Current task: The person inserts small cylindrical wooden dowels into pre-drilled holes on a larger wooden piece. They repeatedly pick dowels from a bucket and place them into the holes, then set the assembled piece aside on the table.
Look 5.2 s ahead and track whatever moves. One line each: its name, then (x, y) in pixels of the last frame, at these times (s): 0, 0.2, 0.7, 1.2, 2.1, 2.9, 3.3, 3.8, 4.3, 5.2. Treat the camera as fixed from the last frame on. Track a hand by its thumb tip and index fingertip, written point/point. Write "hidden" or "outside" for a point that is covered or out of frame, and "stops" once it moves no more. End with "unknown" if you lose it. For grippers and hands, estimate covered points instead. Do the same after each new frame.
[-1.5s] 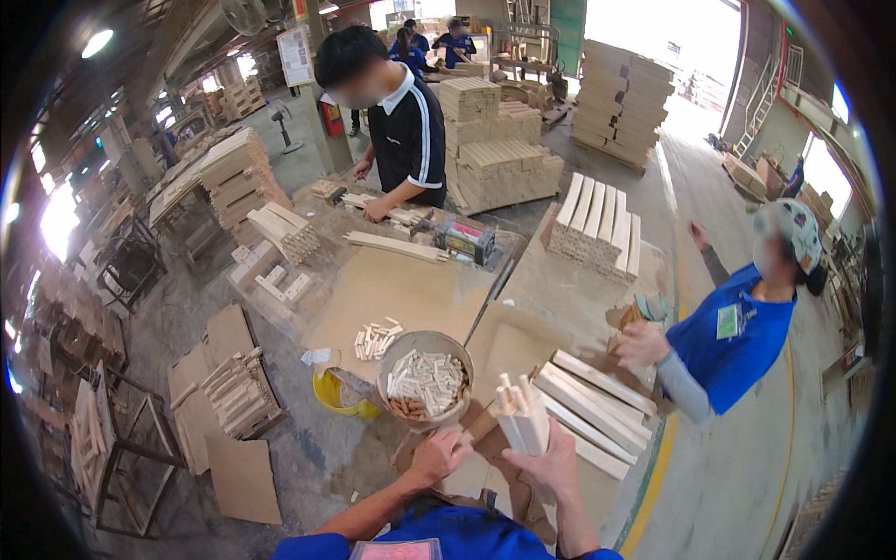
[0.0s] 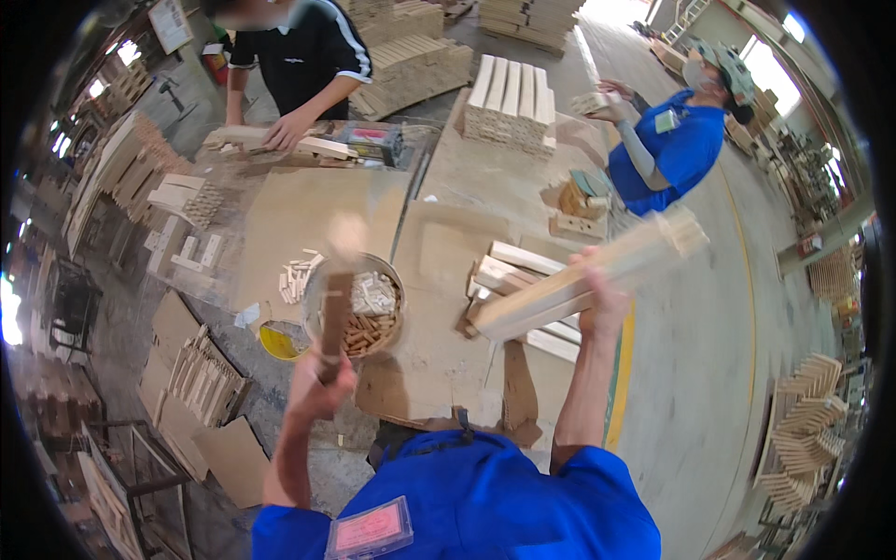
pair of curved wooden slats: (588, 276) (523, 246) (413, 206) (403, 196) stops
pair of curved wooden slats: hidden hidden hidden (542, 291) (518, 330) (449, 388) (450, 368) (467, 356) (456, 354) (445, 360)
brown wooden striking stick: (337, 301) (411, 380) (410, 394) (408, 377) (382, 397) stops
small wooden dowel: hidden hidden hidden hidden (395, 286) (411, 370) (418, 345) (443, 324) (433, 315) (417, 338)
left hand: (353, 377)/(346, 359) (392, 422)/(387, 402) (395, 428)/(379, 413) (405, 406)/(393, 387) (385, 298)/(394, 280) (409, 384)/(413, 376) (399, 341)/(409, 323) (382, 298)/(387, 291) (386, 333)/(396, 330) (402, 333)/(400, 330)
right hand: (587, 266)/(594, 248) (583, 228)/(574, 224) (435, 191)/(436, 206) (527, 310)/(537, 275) (494, 352)/(503, 311) (458, 411)/(444, 373) (456, 388)/(453, 356) (459, 381)/(458, 348) (446, 380)/(448, 346) (448, 376)/(451, 343)

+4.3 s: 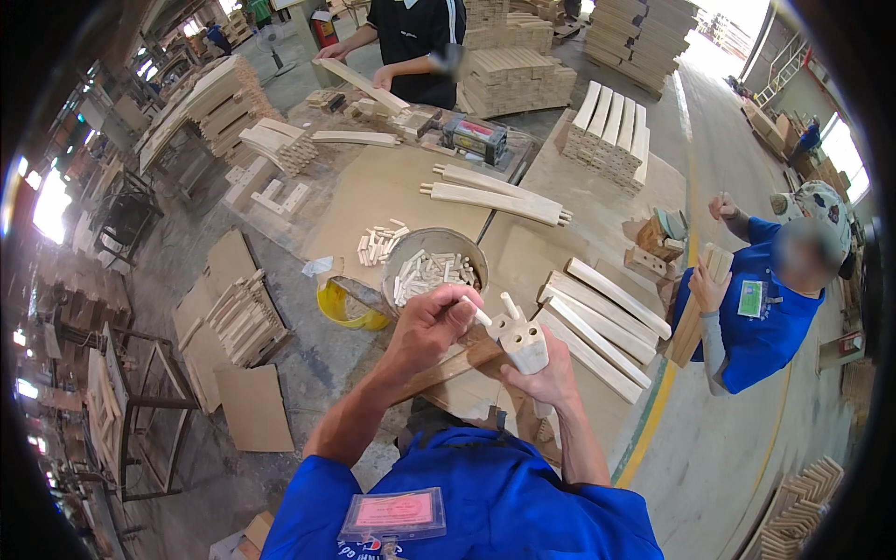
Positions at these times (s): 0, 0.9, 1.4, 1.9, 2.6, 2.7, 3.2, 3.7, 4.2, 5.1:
pair of curved wooden slats: (522, 346) (506, 352) (530, 337) (509, 349) (484, 372) (484, 370) (506, 373) (537, 355) (540, 359) (505, 342)
small wooden dowel: (510, 305) (485, 326) (520, 302) (485, 316) hidden hidden hidden hidden hidden hidden
small wooden dowel: (477, 312) (472, 324) (504, 308) (474, 325) hidden hidden hidden hidden hidden hidden
small wooden dowel: hidden hidden hidden (453, 283) (463, 349) (463, 349) hidden hidden hidden hidden
left hand: (471, 305)/(479, 305) (480, 313)/(477, 311) (457, 278)/(456, 276) (448, 285)/(459, 274) (450, 353)/(455, 342) (449, 355)/(453, 344) (483, 347)/(479, 345) (467, 304)/(464, 301) (457, 287)/(463, 286) (491, 312)/(480, 305)
right hand: (506, 368)/(516, 337) (505, 368)/(516, 338) (513, 356)/(525, 327) (501, 378)/(502, 346) (487, 400)/(485, 368) (489, 400)/(484, 370) (499, 398)/(494, 371) (520, 377)/(521, 343) (521, 377)/(526, 341) (503, 363)/(507, 334)

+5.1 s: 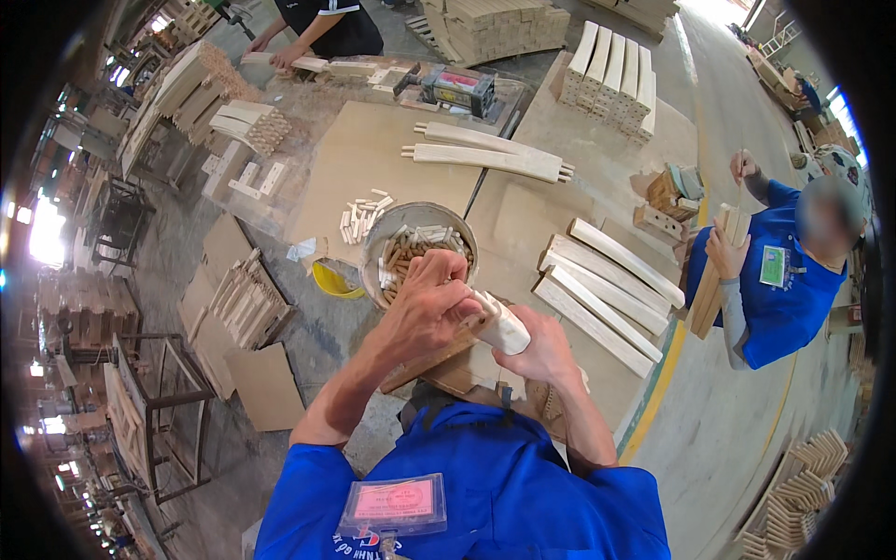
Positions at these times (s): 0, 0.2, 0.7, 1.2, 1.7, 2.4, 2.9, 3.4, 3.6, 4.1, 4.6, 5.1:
pair of curved wooden slats: (501, 328) (499, 324) (502, 334) (559, 341) (571, 353) (544, 353) (603, 366) (521, 326) (550, 345) (548, 325) (507, 354) (496, 363)
brown wooden striking stick: (424, 364) (424, 364) (424, 364) (475, 332) (449, 331) (479, 266) (461, 324) stops
left hand: (478, 308)/(466, 299) (475, 307)/(457, 298) (484, 319)/(469, 303) (469, 340)/(458, 332) (443, 355)/(435, 332) (423, 342)/(422, 308) (468, 364)/(449, 334) (540, 355)/(540, 306) (558, 389)/(560, 321) (418, 278)/(421, 275) (454, 325)/(459, 317) (456, 338)/(457, 331)
right hand: (500, 352)/(504, 317) (495, 351)/(498, 315) (495, 358)/(497, 320) (537, 371)/(543, 317) (547, 379)/(564, 310) (538, 384)/(527, 348) (679, 384)/(676, 362) (553, 402)/(564, 362) (528, 367)/(557, 312) (525, 379)/(535, 316) (507, 395)/(502, 331) (502, 399)/(493, 340)

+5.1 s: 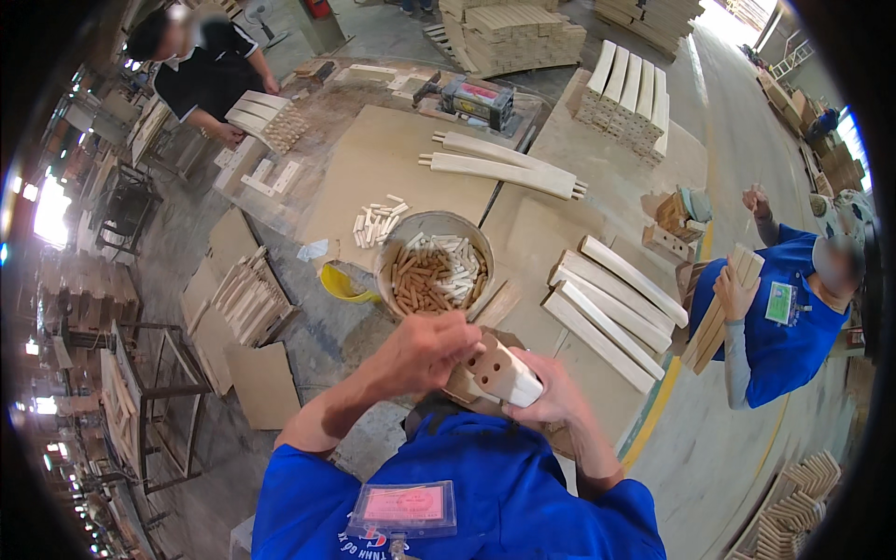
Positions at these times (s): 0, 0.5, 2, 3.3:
pair of curved wooden slats: (505, 374) (519, 348) (503, 362) (548, 354)
small wooden dowel: (477, 346) (489, 303) (469, 320) (541, 298)
small wooden dowel: hidden hidden (452, 331) (526, 304)
left hand: (472, 347)/(474, 340) (476, 292)/(483, 280) (462, 331)/(462, 322) (446, 255)/(448, 253)
right hand: (510, 409)/(504, 351) (518, 388)/(524, 333) (503, 395)/(515, 337) (523, 393)/(543, 349)

